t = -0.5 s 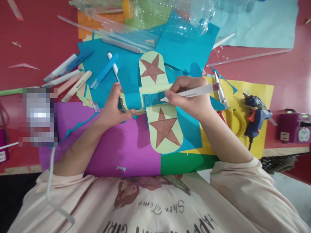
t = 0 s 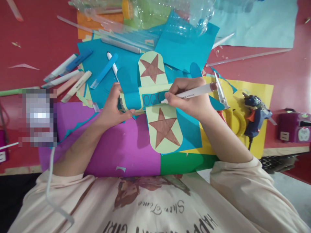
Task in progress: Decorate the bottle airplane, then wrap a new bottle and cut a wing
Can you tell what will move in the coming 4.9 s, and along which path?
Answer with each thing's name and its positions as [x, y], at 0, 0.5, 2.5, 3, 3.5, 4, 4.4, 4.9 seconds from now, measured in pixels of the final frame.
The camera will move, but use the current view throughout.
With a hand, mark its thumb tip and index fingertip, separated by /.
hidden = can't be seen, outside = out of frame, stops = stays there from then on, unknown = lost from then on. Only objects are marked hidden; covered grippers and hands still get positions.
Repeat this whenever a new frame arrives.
white marker with brown end: [190, 93] [193, 88] [193, 93] [190, 96] [203, 85] [195, 91] [193, 92] [191, 93]
left hand: [136, 112]/[130, 90] [136, 112]/[131, 90] [136, 113]/[130, 89] [136, 112]/[130, 90] [129, 112]/[124, 88] [129, 113]/[128, 90] stops
right hand: [163, 97]/[175, 101] [164, 84]/[175, 94] [168, 95]/[181, 100] [165, 97]/[178, 102] [174, 76]/[179, 87] [166, 83]/[177, 95] [164, 84]/[174, 94] [163, 87]/[173, 97]

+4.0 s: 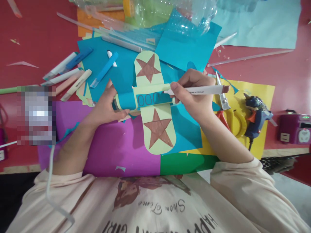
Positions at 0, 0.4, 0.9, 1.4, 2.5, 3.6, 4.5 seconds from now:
right hand: [167, 83]/[179, 95] [166, 84]/[175, 94] [165, 86]/[175, 97] [162, 90]/[176, 101] [166, 84]/[173, 93] [170, 83]/[180, 97] [164, 89]/[178, 99]

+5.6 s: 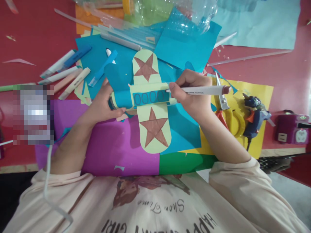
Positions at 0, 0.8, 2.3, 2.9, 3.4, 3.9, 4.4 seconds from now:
bottle airplane with star wings: [150, 98] [150, 98] [150, 98] [150, 98] [150, 98] [156, 101] [163, 104]
white marker with brown end: [198, 91] [196, 91] [200, 90] [199, 90] [212, 79] [188, 93] [182, 103]
right hand: [166, 82]/[177, 95] [164, 92]/[178, 99] [166, 87]/[185, 98] [165, 89]/[182, 99] [181, 67]/[184, 87] [168, 90]/[166, 91] [160, 100]/[167, 106]

